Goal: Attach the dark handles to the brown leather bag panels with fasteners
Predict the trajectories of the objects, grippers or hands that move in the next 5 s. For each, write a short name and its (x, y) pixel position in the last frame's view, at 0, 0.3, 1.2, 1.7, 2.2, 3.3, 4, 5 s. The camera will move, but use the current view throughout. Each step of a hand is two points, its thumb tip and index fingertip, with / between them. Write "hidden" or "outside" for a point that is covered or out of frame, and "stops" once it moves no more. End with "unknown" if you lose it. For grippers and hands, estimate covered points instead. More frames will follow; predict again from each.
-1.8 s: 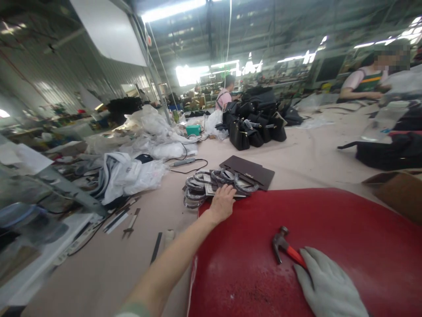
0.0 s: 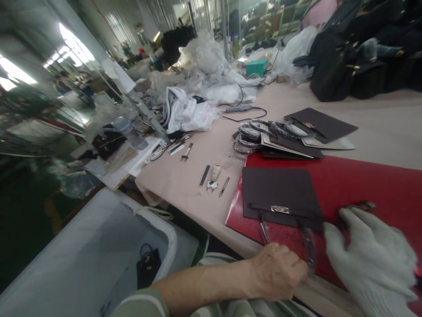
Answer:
brown leather bag panel with handle: (280, 198) (282, 200) (280, 196) (280, 196) (280, 196) (280, 196) (280, 196) (283, 213)
white tape-wrapped punch: (214, 178) (214, 178) (211, 171) (219, 196) (235, 195) (242, 199) (243, 202) (241, 216)
left hand: (299, 276)/(295, 271) (296, 282)/(294, 279) (218, 173)/(214, 174) (228, 197)/(226, 192) (246, 200)/(243, 195) (250, 207)/(251, 201) (250, 208)/(251, 202) (249, 223)/(250, 216)
right hand: (327, 219)/(338, 209) (269, 212)/(270, 199) (269, 215)/(267, 199) (269, 214)/(267, 200) (270, 214)/(267, 199) (274, 213)/(270, 201) (278, 234)/(278, 224) (275, 268)/(266, 253)

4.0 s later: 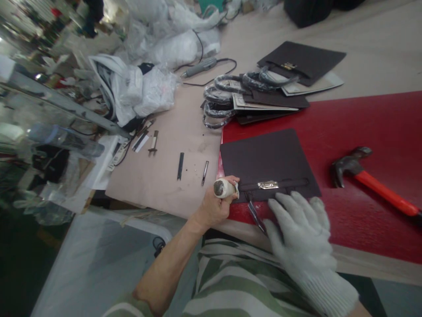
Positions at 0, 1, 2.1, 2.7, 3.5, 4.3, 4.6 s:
brown leather bag panel with handle: (268, 166) (273, 185) (280, 193) (280, 198) (281, 198) (286, 180) (277, 171)
white tape-wrapped punch: (226, 188) (226, 206) (224, 193) (217, 194) (224, 202) (229, 184) (235, 178)
left hand: (236, 194)/(235, 186) (237, 212)/(237, 203) (239, 205)/(239, 201) (234, 206)/(234, 203) (236, 218)/(241, 209) (237, 201)/(243, 193) (240, 193)/(245, 186)
right hand: (270, 215)/(270, 202) (272, 252)/(261, 237) (250, 220)/(237, 219) (245, 231)/(239, 232) (249, 231)/(240, 229) (245, 214)/(243, 206) (244, 206)/(241, 198)

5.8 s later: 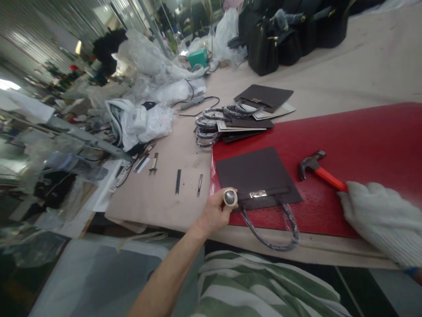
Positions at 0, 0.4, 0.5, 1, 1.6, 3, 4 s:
brown leather bag panel with handle: (256, 180) (256, 180) (256, 180) (256, 180) (256, 180) (256, 173) (303, 199)
claw hammer with orange and black handle: (335, 182) (316, 192) (308, 196) (268, 216) (303, 182) (330, 191) (330, 191)
white tape-wrapped punch: (230, 198) (230, 196) (231, 194) (230, 198) (229, 196) (182, 197) (181, 217)
left hand: (235, 202)/(236, 197) (234, 203)/(237, 197) (234, 203)/(237, 199) (234, 204)/(238, 198) (234, 203)/(236, 197) (190, 198)/(194, 193) (182, 218)/(190, 208)

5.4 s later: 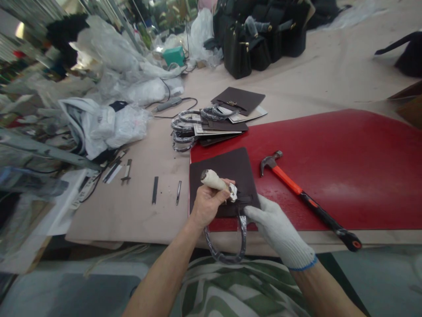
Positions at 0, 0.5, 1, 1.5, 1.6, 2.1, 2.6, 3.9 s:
brown leather bag panel with handle: (223, 180) (220, 182) (218, 183) (217, 188) (217, 189) (214, 190) (208, 185) (210, 185)
claw hammer with orange and black handle: (297, 191) (297, 191) (297, 191) (297, 191) (297, 191) (297, 191) (297, 191) (316, 190)
white tape-wrapped punch: (218, 183) (215, 181) (214, 182) (210, 182) (210, 183) (214, 187) (219, 192) (224, 197)
left hand: (231, 190)/(230, 185) (227, 189)/(229, 184) (228, 191)/(228, 186) (226, 190)/(226, 187) (225, 189)/(226, 187) (232, 196)/(229, 190) (229, 199)/(229, 193) (231, 201)/(231, 194)
right hand: (244, 209)/(238, 199) (240, 207)/(237, 198) (239, 207)/(235, 198) (237, 214)/(239, 215) (238, 213)/(239, 215) (237, 209)/(238, 214) (235, 214)/(235, 216) (305, 195)/(313, 212)

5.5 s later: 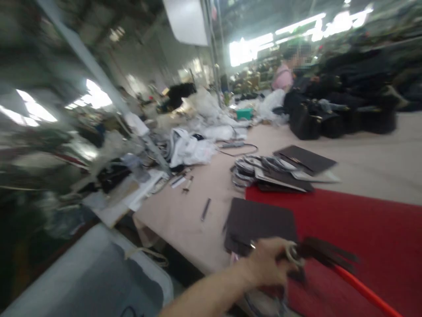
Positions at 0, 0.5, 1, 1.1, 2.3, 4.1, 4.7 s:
brown leather bag panel with handle: (260, 231) (261, 228) (262, 226) (262, 234) (258, 229) (270, 231) (270, 231)
white tape-wrapped punch: (293, 256) (263, 227) (242, 206) (222, 200) (190, 206) stops

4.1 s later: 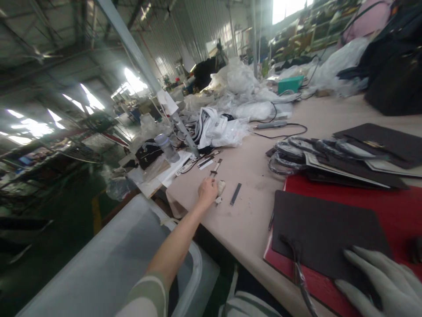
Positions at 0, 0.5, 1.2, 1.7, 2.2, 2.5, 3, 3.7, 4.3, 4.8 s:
flat dark metal strip tool: (235, 194) (235, 194) (235, 194) (235, 194) (237, 191) (239, 193) (294, 223) (307, 233) (305, 231) (308, 235)
two-pronged metal punch: (216, 168) (220, 166) (209, 161) stops
left hand: (215, 181)/(216, 182) (218, 172)/(216, 172) (206, 168)/(206, 169) (212, 168)/(211, 167) (236, 197)/(234, 199) (242, 195)/(239, 199) (297, 229)/(285, 218) (308, 238)/(299, 231) (306, 233)/(293, 225) (307, 238)/(296, 231)

